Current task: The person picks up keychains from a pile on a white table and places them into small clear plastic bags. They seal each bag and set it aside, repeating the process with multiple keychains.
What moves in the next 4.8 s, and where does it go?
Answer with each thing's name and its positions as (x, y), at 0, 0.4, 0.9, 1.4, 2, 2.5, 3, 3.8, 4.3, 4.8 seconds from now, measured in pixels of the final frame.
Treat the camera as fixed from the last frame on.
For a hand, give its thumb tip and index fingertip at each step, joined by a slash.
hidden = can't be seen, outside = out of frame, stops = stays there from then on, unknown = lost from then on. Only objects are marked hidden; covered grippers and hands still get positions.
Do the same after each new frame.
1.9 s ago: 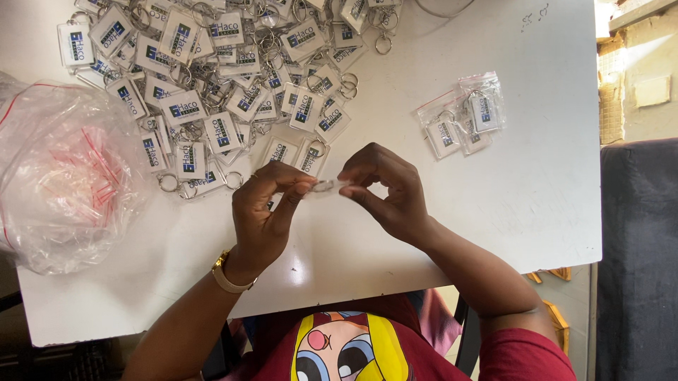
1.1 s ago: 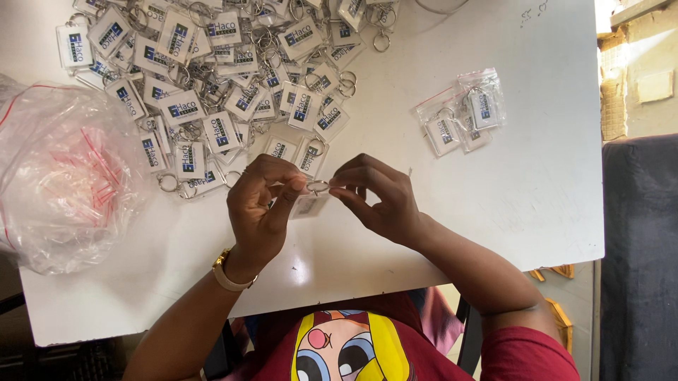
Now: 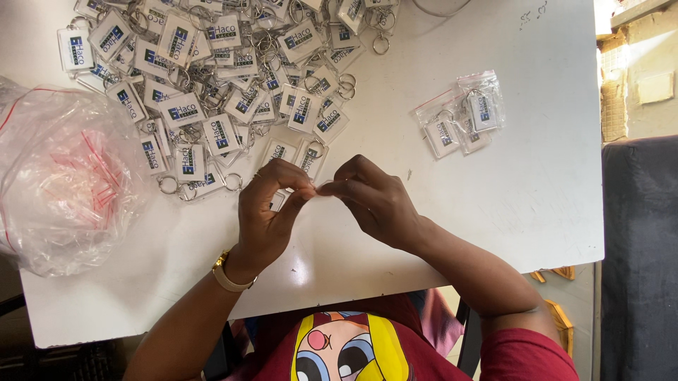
keychain in small clear zip bag: (317, 192) (327, 186) (329, 188) (328, 188) (327, 187) (327, 182) (358, 144) (450, 113) stops
left hand: (312, 186)/(310, 192) (319, 185)/(316, 187) (319, 186)/(317, 189) (319, 188)/(317, 189) (315, 191)/(310, 193) (314, 185)/(312, 189) (277, 169)/(281, 162) (281, 168)/(289, 163) (213, 157)/(204, 141) (104, 193)/(89, 164)
right hand: (338, 185)/(320, 191) (338, 178)/(335, 173) (334, 184)/(338, 185) (335, 186)/(338, 185) (337, 188)/(341, 185) (339, 185)/(340, 186) (362, 155)/(368, 148) (463, 85)/(482, 100) (353, 142)/(361, 141) (361, 140)/(369, 140)

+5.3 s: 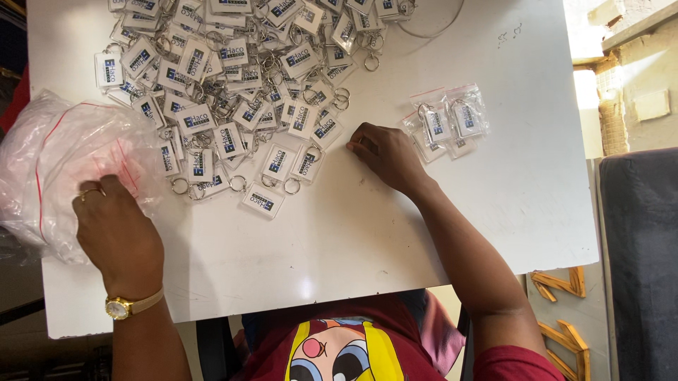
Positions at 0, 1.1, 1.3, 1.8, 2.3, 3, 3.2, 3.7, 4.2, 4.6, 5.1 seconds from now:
small clear zip bag: hidden (267, 153) (270, 154) (280, 150) (282, 152) (280, 148) (280, 145) (266, 138) (263, 137) (271, 144) (273, 150)
clear acrylic logo keychain: (306, 163) (306, 163) (306, 163) (306, 163) (306, 163) hidden hidden hidden (324, 163) (295, 180) (293, 177)
left hand: (114, 209)/(113, 189) (233, 143)/(223, 132) (240, 147)/(233, 134) (301, 171)/(291, 161) (296, 173)/(288, 168) (284, 166)/(288, 163) (275, 158)/(281, 153) (240, 134)/(243, 132) (238, 137)/(234, 141) (251, 139)/(255, 137) (269, 150)/(268, 150)
right hand: (350, 145)/(357, 145) (292, 165)/(292, 160) (299, 154)/(301, 151) (297, 162)/(305, 157) (288, 176)/(306, 171) (298, 166)/(301, 163) (295, 164)/(294, 161) (295, 190)/(298, 182) (318, 184)/(334, 159) (299, 189)/(306, 185) (292, 177)/(304, 191)

